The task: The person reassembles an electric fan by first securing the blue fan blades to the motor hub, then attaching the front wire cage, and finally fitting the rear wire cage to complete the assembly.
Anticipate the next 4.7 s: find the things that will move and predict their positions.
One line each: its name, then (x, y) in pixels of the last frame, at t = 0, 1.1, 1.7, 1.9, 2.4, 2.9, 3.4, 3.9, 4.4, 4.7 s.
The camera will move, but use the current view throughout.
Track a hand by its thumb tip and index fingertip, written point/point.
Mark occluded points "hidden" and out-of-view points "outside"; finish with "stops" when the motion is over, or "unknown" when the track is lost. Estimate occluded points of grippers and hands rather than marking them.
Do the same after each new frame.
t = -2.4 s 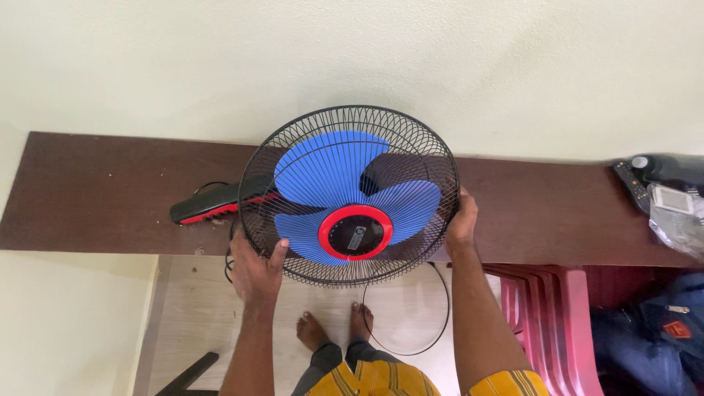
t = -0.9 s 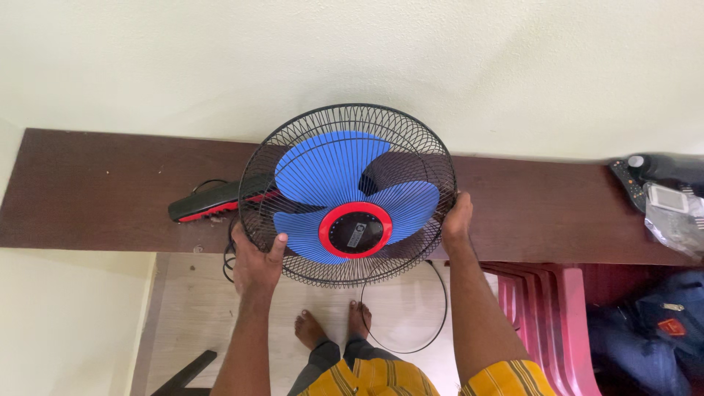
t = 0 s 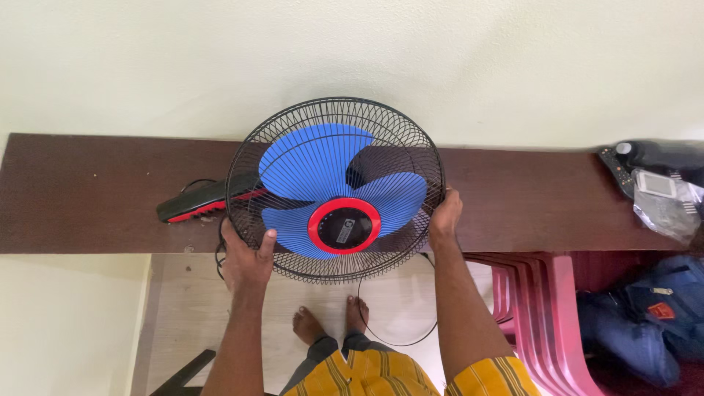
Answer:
electric fan with blue blades and black wire cage: (336, 191) (339, 190) (340, 194) (345, 197) (351, 199) (355, 197) (358, 194) (356, 190) (355, 191) (312, 259)
left hand: (277, 230)/(224, 219) (270, 217)/(227, 206) (256, 183)/(230, 191) (258, 180)/(232, 190) (261, 168)/(238, 178) (261, 162)/(251, 183) (263, 149)/(259, 165) (250, 151)/(256, 159) (229, 155)/(233, 161) (232, 147)/(236, 153)
right hand: (451, 191)/(432, 183) (445, 166)/(435, 175) (447, 153)/(443, 168) (451, 157)/(446, 178) (461, 161)/(453, 180) (466, 165)/(457, 187) (469, 164)/(446, 186) (471, 154)/(444, 181) (482, 155)/(463, 169) (496, 158)/(486, 173)

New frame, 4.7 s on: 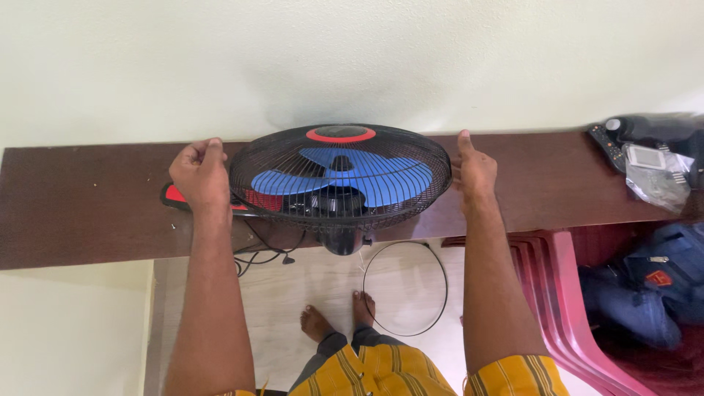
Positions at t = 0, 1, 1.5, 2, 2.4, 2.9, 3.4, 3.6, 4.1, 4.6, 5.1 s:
black plastic rim ring: (405, 288) (405, 288) (405, 288) (405, 288) (405, 288) (405, 288) (405, 288) (405, 288) (439, 257) stops
left hand: (216, 140)/(220, 146) (451, 282)/(450, 280) (431, 278)/(426, 281) (413, 275)/(411, 277) (404, 285)/(400, 289) (392, 292)/(388, 296) (384, 297)/(385, 299) (384, 295)/(384, 297) (396, 296)/(396, 296) (392, 298)/(392, 306) (393, 287)/(398, 290)
right hand: (466, 136)/(460, 154) (490, 253)/(479, 254) (462, 279)/(454, 282) (428, 287)/(422, 290) (413, 300)/(410, 305) (393, 302)/(392, 308) (380, 319)/(387, 308) (380, 320)/(385, 311) (378, 315)/(388, 308) (389, 317)/(396, 316) (398, 302)/(400, 298)

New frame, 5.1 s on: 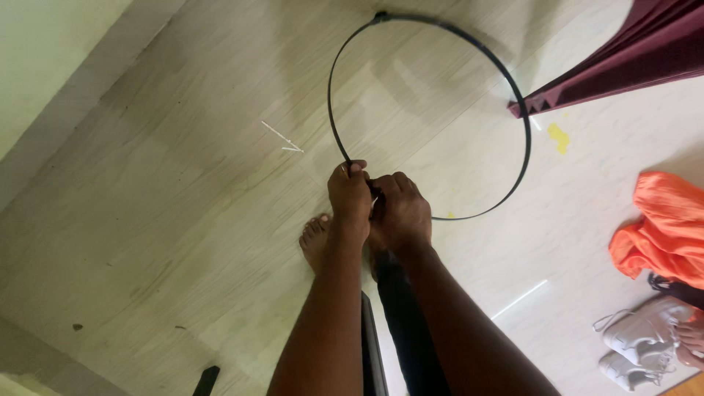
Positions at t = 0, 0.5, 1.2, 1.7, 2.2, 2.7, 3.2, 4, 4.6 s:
black plastic rim ring: (429, 117) outside hidden hidden hidden hidden hidden hidden hidden
small green and yellow screwdriver: (345, 172) (345, 210) hidden hidden hidden hidden hidden hidden hidden
left hand: (356, 166)/(367, 164) (357, 201)/(372, 197) unknown
right hand: (376, 194)/(376, 186) (383, 240)/(385, 230) (449, 288)/(534, 237) (603, 274)/(633, 229) unknown

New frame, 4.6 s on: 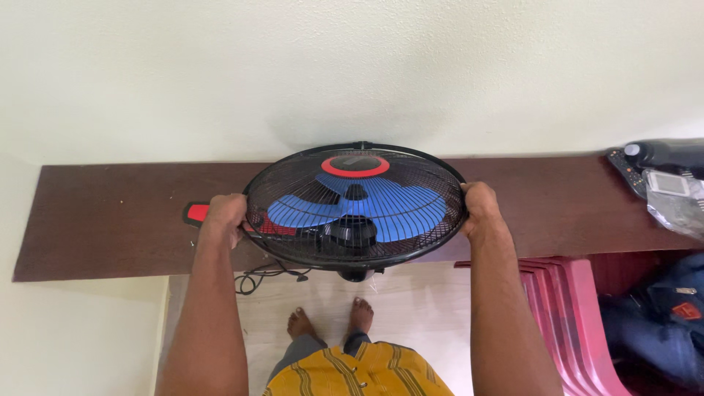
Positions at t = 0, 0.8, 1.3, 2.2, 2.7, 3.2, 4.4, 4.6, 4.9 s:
black plastic rim ring: (355, 205) (359, 207) (361, 207) (358, 201) (356, 200) (357, 202) (353, 224) (354, 231) (357, 235)
left hand: (246, 205)/(254, 208) (244, 198)/(249, 205) (243, 197)/(246, 208) (242, 188)/(243, 190) (244, 190)/(242, 192) (249, 182)/(252, 184) (253, 185)/(271, 194) stops
right hand: (462, 184)/(445, 184) (468, 185)/(454, 186) (475, 187)/(461, 187) (471, 183)/(459, 183) (467, 182)/(455, 183) (466, 180)/(451, 181) (438, 174)/(425, 189) (443, 176)/(430, 190) (450, 176)/(435, 189)

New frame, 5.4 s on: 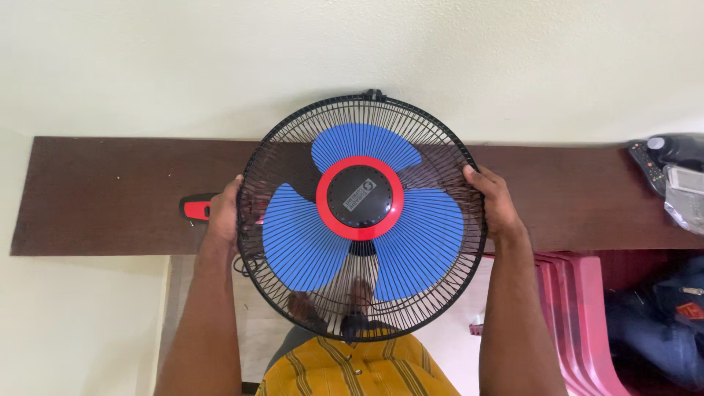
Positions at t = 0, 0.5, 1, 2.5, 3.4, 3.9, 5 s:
electric fan with blue blades and black wire cage: (361, 211) (360, 191) (356, 192) (354, 190) (352, 183) (352, 183) (358, 189)
black plastic rim ring: (361, 217) (360, 187) (356, 188) (354, 186) (350, 177) (351, 180) (358, 184)
left hand: (238, 178)/(260, 187) (234, 168)/(257, 174) (228, 166)/(254, 173) (225, 170)/(243, 176) (214, 178)/(237, 177) (218, 186)/(236, 196) (229, 190)/(253, 194)
right hand: (468, 168)/(453, 165) (469, 158)/(455, 152) (484, 146)/(458, 151) (485, 151)/(461, 151) (483, 149)/(473, 160) (485, 147)/(477, 170) (484, 153)/(474, 171)

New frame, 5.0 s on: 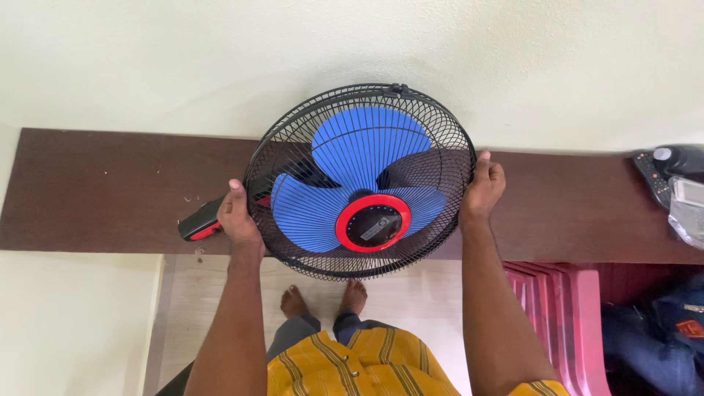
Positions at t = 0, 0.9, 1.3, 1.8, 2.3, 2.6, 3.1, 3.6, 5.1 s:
black plastic rim ring: (361, 180) (363, 182) (359, 187) (366, 192) (367, 192) (368, 192) (368, 193) (371, 192) (374, 190)
left hand: (231, 182)/(254, 186) (239, 168)/(251, 185) (248, 168)/(246, 181) (261, 152)/(255, 169) (275, 134)/(264, 151) (288, 123)/(276, 138) (279, 130)/(269, 146) (283, 129)/(268, 144) (284, 128)/(270, 143)
right hand: (488, 153)/(476, 171) (489, 157)/(473, 173) (476, 163)/(468, 168) (484, 165)/(467, 176) (486, 168)/(471, 177) stops

